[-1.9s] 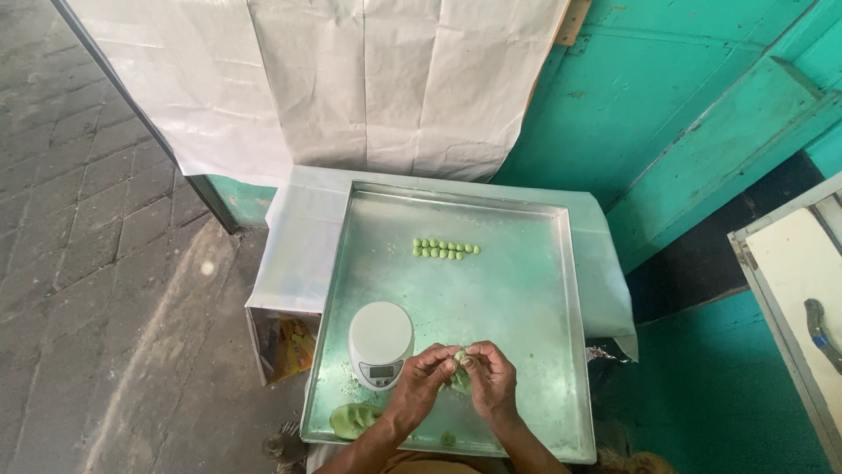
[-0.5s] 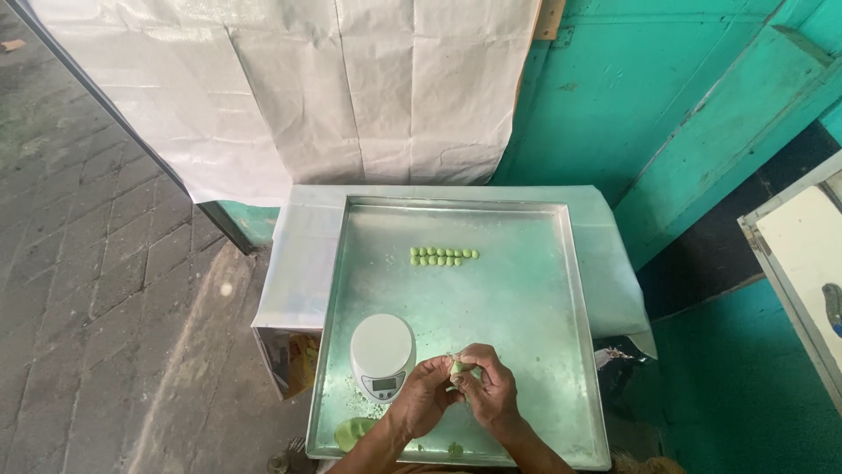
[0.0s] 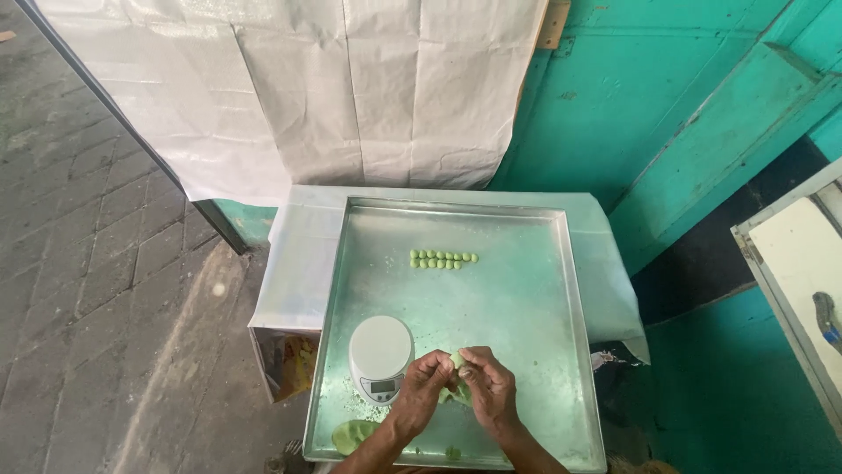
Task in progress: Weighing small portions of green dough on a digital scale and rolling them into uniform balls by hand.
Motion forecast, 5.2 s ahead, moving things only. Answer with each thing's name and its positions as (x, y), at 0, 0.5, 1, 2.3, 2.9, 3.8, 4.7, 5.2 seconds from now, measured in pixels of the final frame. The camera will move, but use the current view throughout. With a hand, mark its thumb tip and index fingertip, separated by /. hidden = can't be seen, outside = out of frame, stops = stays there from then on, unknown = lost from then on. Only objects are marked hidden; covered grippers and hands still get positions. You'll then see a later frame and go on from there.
small green dough ball: (457, 358) (452, 365) (453, 363) (457, 375) (450, 380) (462, 372) (468, 350) (460, 370)
left hand: (451, 361)/(458, 378) (446, 360)/(452, 374) (442, 362)/(449, 377) (446, 376)/(447, 395) (445, 388)/(449, 388) (455, 362)/(453, 362) (462, 355)/(465, 353) (452, 368)/(460, 376)
right hand: (466, 368)/(460, 353) (454, 374)/(456, 360) (466, 365)/(458, 356) (466, 377)/(461, 377) (460, 380)/(459, 378) (466, 374)/(461, 367) (474, 357)/(470, 354) (466, 374)/(464, 367)

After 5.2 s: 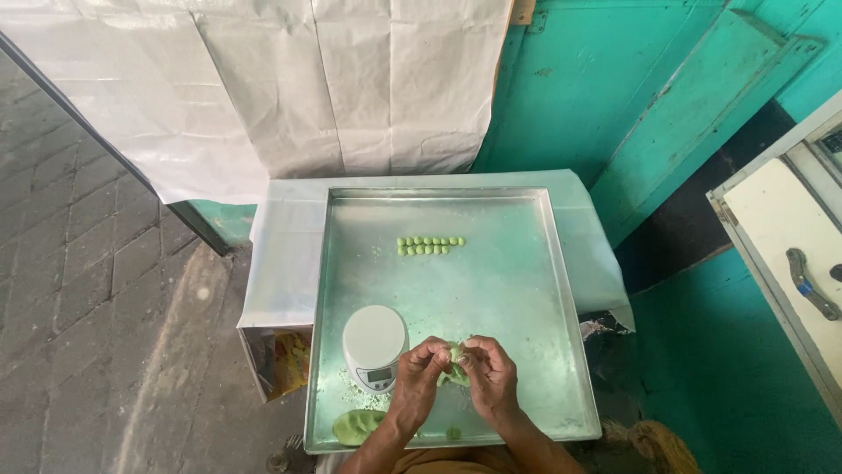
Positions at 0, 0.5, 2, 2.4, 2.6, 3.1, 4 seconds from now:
small green dough ball: (457, 353) (459, 351) (442, 352) (438, 346) (442, 345) (450, 343) (464, 356)
left hand: (449, 351)/(458, 358) (452, 349)/(464, 348) (430, 346)/(439, 370) (430, 341)/(433, 363) (433, 341)/(436, 355) (447, 345)/(448, 346) (460, 356)/(466, 348)
right hand: (463, 357)/(460, 349) (463, 354)/(458, 360) (444, 357)/(453, 342) (444, 353)/(441, 340) (449, 349)/(445, 339) (459, 344)/(448, 339) (470, 351)/(461, 354)

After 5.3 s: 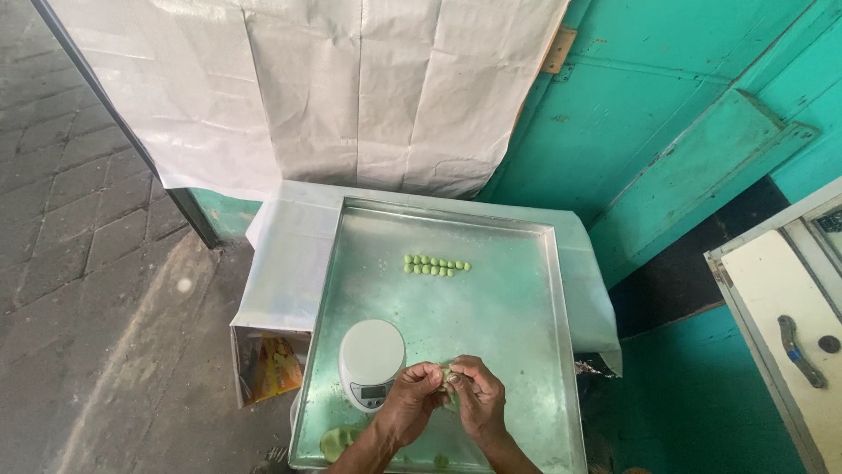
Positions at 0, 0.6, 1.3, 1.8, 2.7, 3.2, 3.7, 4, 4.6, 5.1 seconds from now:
small green dough ball: (447, 377) (445, 376) (456, 376) (458, 377) (459, 370) (449, 375) (451, 376) (448, 368) (456, 369) (467, 355)
left hand: (440, 373)/(445, 381) (438, 375)/(441, 381) (454, 370)/(452, 374) (452, 374)/(451, 381) (457, 377)/(460, 373) (445, 374)/(457, 376) (445, 382)/(454, 369) (447, 377)/(450, 364) (456, 368)/(458, 371) (460, 350)/(469, 358)
right hand: (456, 377)/(451, 372) (451, 381)/(451, 373) (458, 383)/(447, 373) (462, 380)/(464, 369) (468, 378)/(458, 361) (453, 379)/(452, 366) (458, 379)/(451, 375) (456, 371)/(448, 363) (466, 371)/(457, 361) (469, 357)/(469, 362)

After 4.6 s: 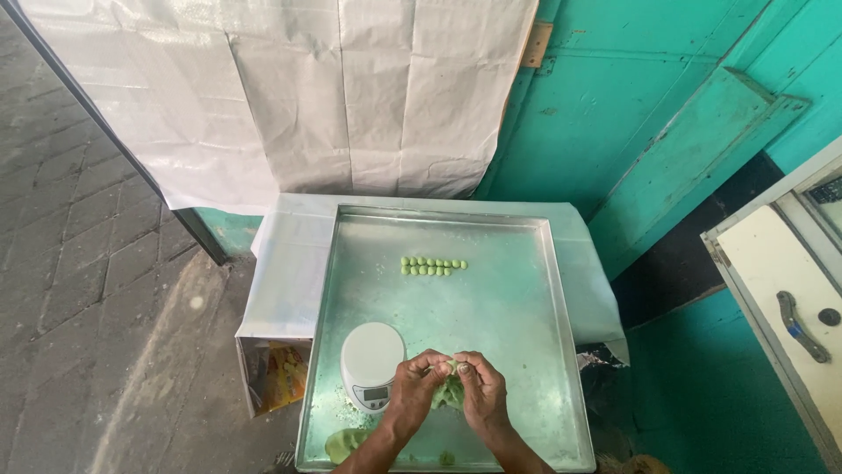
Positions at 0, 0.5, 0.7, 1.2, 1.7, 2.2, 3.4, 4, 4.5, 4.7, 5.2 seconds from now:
small green dough ball: (453, 365) (462, 350) (460, 338) (458, 340) (453, 353) (454, 360) (448, 370) (437, 377) (452, 379) (451, 378) (464, 375)
left hand: (451, 363)/(454, 367) (454, 345)/(464, 353) (456, 341)/(460, 336) (454, 339)/(458, 333) (445, 346)/(451, 350) (449, 356)/(456, 360) (441, 366)/(449, 372) (430, 368)/(436, 385) (445, 377)/(452, 385) (445, 370)/(450, 384) (460, 377)/(470, 384)
right hand: (464, 366)/(456, 357) (464, 353)/(465, 357) (468, 340)/(462, 333) (460, 347)/(454, 340) (454, 358)/(459, 343) (453, 366)/(456, 354) (454, 372)/(449, 363) (439, 381)/(440, 374) (456, 379)/(450, 374) (463, 382)/(450, 373) (463, 382)/(462, 362)

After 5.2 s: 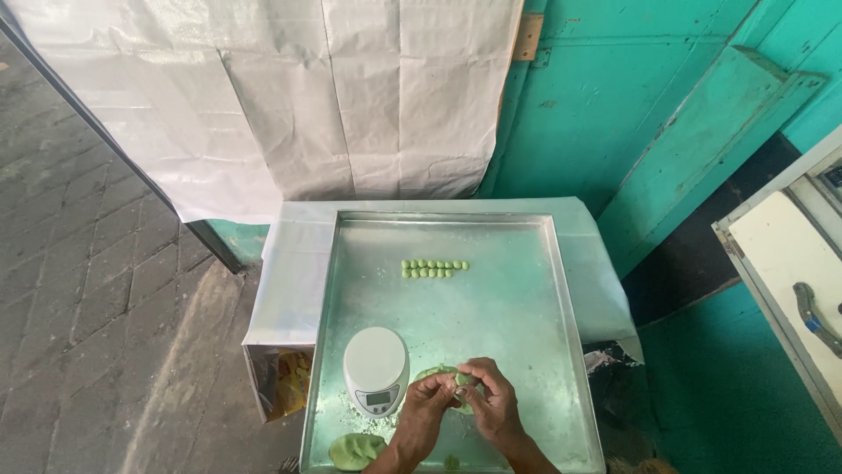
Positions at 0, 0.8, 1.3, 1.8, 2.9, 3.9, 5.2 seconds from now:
small green dough ball: (462, 379) (461, 379) (446, 376) (443, 382) (453, 380) (455, 381) hidden
left hand: (456, 381)/(466, 388) (457, 382)/(458, 373) (443, 374)/(441, 382) (435, 374)/(441, 388) (444, 373)/(449, 398) (451, 374)/(456, 389) (455, 385)/(464, 345)
right hand: (462, 386)/(462, 366) (468, 379)/(470, 368) (452, 383)/(443, 376) (442, 388)/(446, 372) (456, 382)/(453, 376) (458, 381)/(455, 375) (477, 379)/(486, 332)

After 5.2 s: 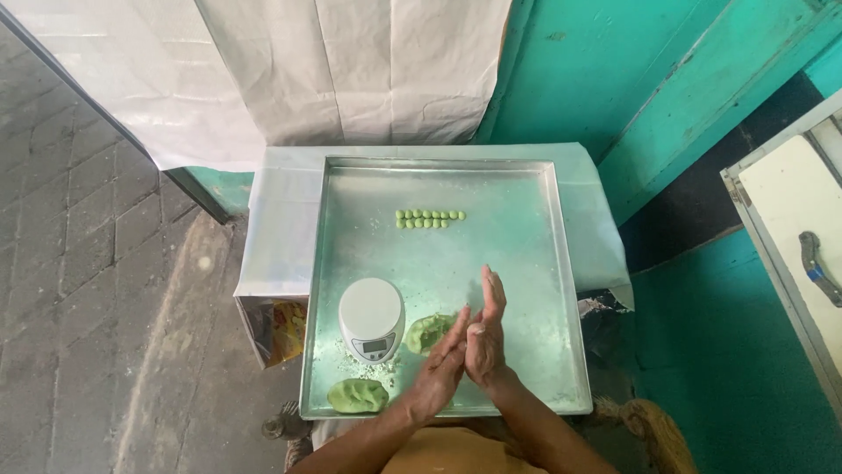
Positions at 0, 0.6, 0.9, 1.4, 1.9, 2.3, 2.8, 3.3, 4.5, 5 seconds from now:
small green dough ball: hidden hidden hidden hidden (459, 300) (455, 305) (456, 317) (442, 331) (426, 333) hidden
left hand: (455, 338)/(463, 298) (420, 346)/(435, 288) (406, 359)/(421, 298) (368, 296)/(406, 273) (357, 297)/(392, 276) (440, 317)/(436, 294) (463, 327)/(459, 307) (444, 335)/(444, 320) (425, 339)/(425, 323) (437, 349)/(447, 324)
right hand: (477, 332)/(486, 285) (445, 355)/(458, 303) (426, 375)/(424, 308) (408, 347)/(396, 317) (470, 284)/(458, 276) (456, 304)/(457, 298) (464, 313)/(455, 316) (448, 332)/(446, 320) (430, 336)/(432, 320) (455, 343)/(455, 288)

